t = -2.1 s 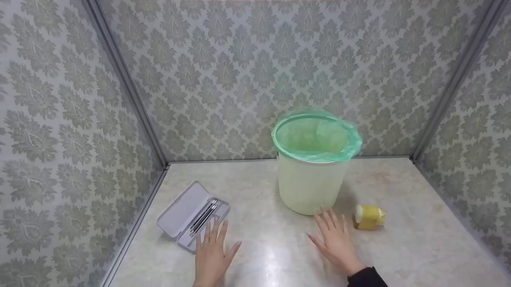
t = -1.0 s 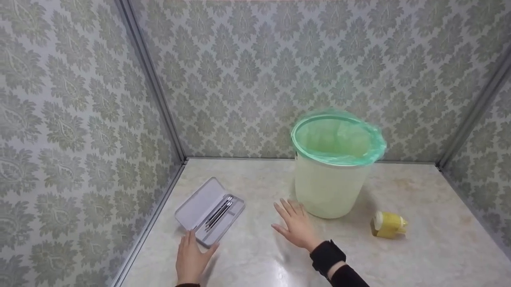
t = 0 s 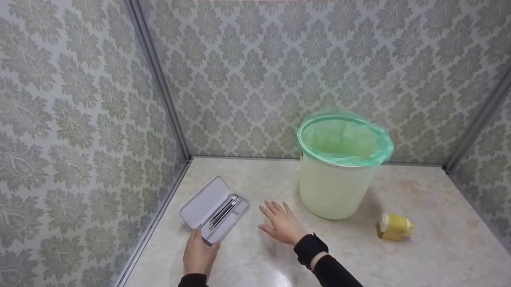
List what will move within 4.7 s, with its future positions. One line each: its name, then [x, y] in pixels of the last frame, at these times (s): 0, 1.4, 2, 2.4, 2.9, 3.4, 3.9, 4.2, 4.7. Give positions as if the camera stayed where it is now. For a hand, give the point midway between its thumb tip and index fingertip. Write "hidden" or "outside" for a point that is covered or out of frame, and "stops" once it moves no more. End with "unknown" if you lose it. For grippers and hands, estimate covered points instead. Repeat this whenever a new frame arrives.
lavender pencil case: [215, 210] [240, 225] [246, 231] stops
left hand: [204, 235] [222, 247] unknown
right hand: [256, 214] [253, 223] [258, 230] stops

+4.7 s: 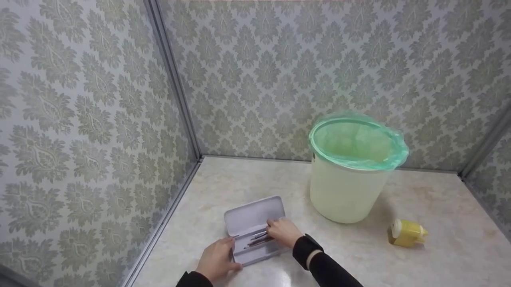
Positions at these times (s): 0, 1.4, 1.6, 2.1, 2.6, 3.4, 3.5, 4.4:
lavender pencil case: [255, 230] [245, 216] [242, 214] [234, 210] stops
dark blue pencil: [267, 236] [296, 227] [304, 227] [325, 235] [339, 244] [338, 242] [339, 241] [324, 238]
left hand: [234, 253] [227, 244] [225, 243] [224, 242] [223, 241] [263, 232] [271, 233] [313, 224]
right hand: [269, 227] [299, 225] [307, 225] [326, 234] [341, 244] [340, 242] [339, 241] [319, 239]

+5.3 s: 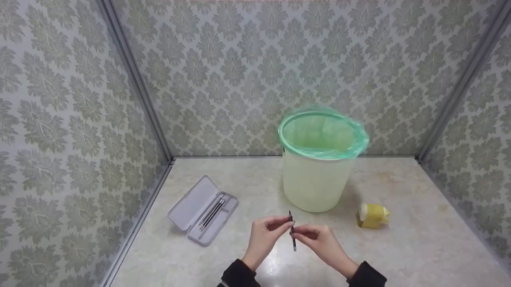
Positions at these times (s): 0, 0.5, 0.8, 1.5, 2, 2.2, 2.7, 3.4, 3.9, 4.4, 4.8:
dark blue pencil: [292, 231] [291, 228] [291, 227] [293, 221] [292, 223] [292, 223] [288, 224] [289, 235] [290, 238] [282, 240] [280, 239]
left hand: [288, 219] [289, 216] [288, 214] [289, 219] [290, 226] [289, 225] [281, 227] [278, 235] [279, 237] [270, 238] [264, 238]
right hand: [287, 232] [287, 235] [285, 240] [285, 238] [285, 237] [287, 238] [300, 229] [299, 232] [295, 238] [293, 240] [301, 237]

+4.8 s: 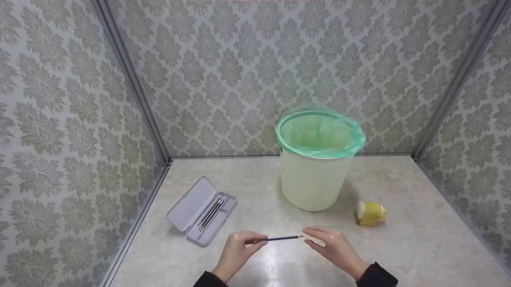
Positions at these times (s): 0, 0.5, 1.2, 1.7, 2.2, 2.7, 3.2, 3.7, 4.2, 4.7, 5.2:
dark blue pencil: [279, 238] [268, 239] [267, 240] [267, 240] [268, 238] [270, 238] [277, 240] [279, 245] [282, 247] [286, 246] [287, 247]
yellow crank pencil sharpener: [370, 214] [370, 214] [369, 213] [369, 213] [369, 215] [351, 230] [329, 244] [317, 250] stops
left hand: [263, 237] [253, 238] [253, 239] [253, 239] [254, 238] [257, 237] [263, 239] [266, 244] [270, 245] [275, 245] [275, 246]
right hand: [300, 235] [340, 222] [367, 207] [363, 209] [364, 211] [346, 227] [325, 241] [314, 246] stops

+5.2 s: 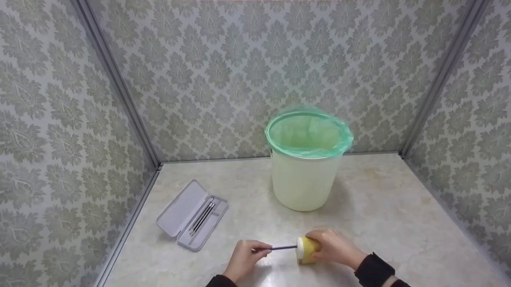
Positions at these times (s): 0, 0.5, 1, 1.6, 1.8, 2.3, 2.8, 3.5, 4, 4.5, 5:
dark blue pencil: [279, 248] [280, 248] [284, 247] [287, 247] [287, 247] [287, 248] [288, 247] [290, 247] stops
left hand: [267, 248] [268, 247] [273, 248] [277, 248] [277, 248] [277, 248] [281, 245] [298, 243] stops

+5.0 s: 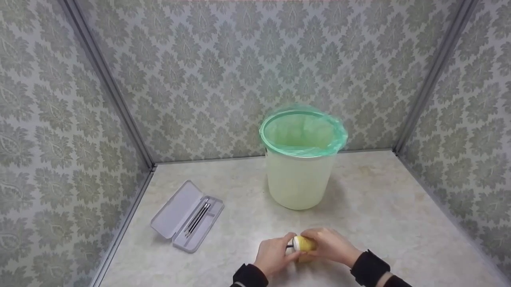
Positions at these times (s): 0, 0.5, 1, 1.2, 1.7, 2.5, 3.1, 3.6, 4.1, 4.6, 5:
dark blue pencil: [289, 246] [289, 246] [291, 246] [290, 245] [291, 245] [271, 241] stops
yellow crank pencil sharpener: [306, 247] [305, 247] [305, 247] [305, 246] [305, 246] [289, 245] stops
left hand: [294, 243] [295, 243] [300, 243] [298, 243] [298, 243] [280, 241] stops

